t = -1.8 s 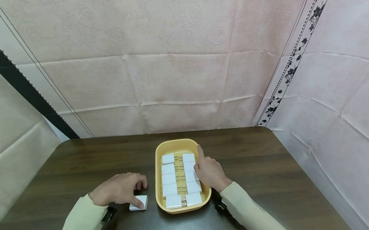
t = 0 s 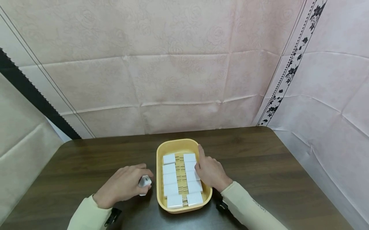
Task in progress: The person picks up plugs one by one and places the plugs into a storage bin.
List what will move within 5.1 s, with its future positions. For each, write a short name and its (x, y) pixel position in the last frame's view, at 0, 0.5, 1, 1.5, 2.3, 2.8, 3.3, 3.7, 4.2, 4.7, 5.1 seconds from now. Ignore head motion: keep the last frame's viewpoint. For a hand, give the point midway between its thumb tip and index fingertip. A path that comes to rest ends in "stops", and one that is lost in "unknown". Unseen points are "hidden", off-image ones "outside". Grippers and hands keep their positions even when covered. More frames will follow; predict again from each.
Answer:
white plug adapter: (145, 184) (146, 179) (147, 173) (145, 168) (153, 166) (157, 168) (164, 173) (168, 177) (171, 186) (172, 191) (172, 193)
left hand: (150, 183) (150, 180) (149, 176) (145, 171) (150, 172) (156, 173) (162, 177) (167, 181) (171, 190) (172, 193) (173, 195)

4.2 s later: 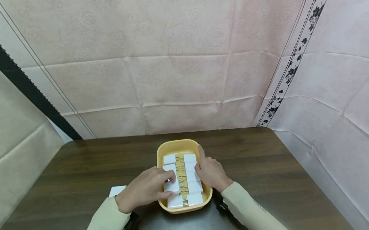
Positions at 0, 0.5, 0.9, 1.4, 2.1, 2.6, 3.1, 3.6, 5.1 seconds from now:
white plug adapter: (171, 186) (172, 191) (172, 193) stops
left hand: (171, 190) (172, 193) (173, 195) (175, 195) (175, 196) (174, 196) (172, 188) (161, 174) (126, 192)

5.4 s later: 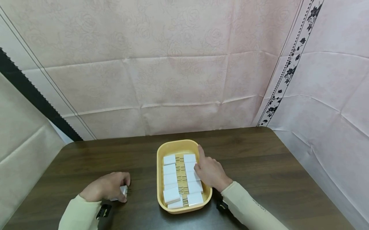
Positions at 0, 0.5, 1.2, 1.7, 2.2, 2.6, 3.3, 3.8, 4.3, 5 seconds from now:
white plug adapter: (122, 192) (121, 193) (131, 182) (136, 178) (141, 176) (144, 174) (152, 170) (156, 168) (161, 170) (168, 171)
left hand: (126, 194) (129, 191) (139, 176) (143, 172) (146, 172) (149, 171) (154, 170) (159, 170) (161, 171) (164, 175)

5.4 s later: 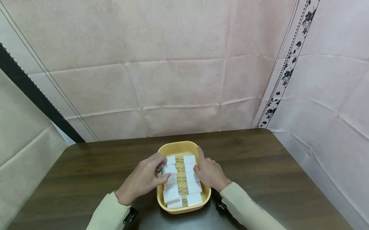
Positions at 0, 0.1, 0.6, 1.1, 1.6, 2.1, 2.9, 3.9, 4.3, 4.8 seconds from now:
white plug adapter: (169, 170) (170, 170) (175, 170) (176, 170) (180, 169) (180, 173) (179, 174) (174, 174) (172, 174) (171, 172)
left hand: (167, 171) (168, 171) (171, 173) (171, 175) (176, 174) (178, 175) (177, 177) (176, 174) (174, 175) (171, 175)

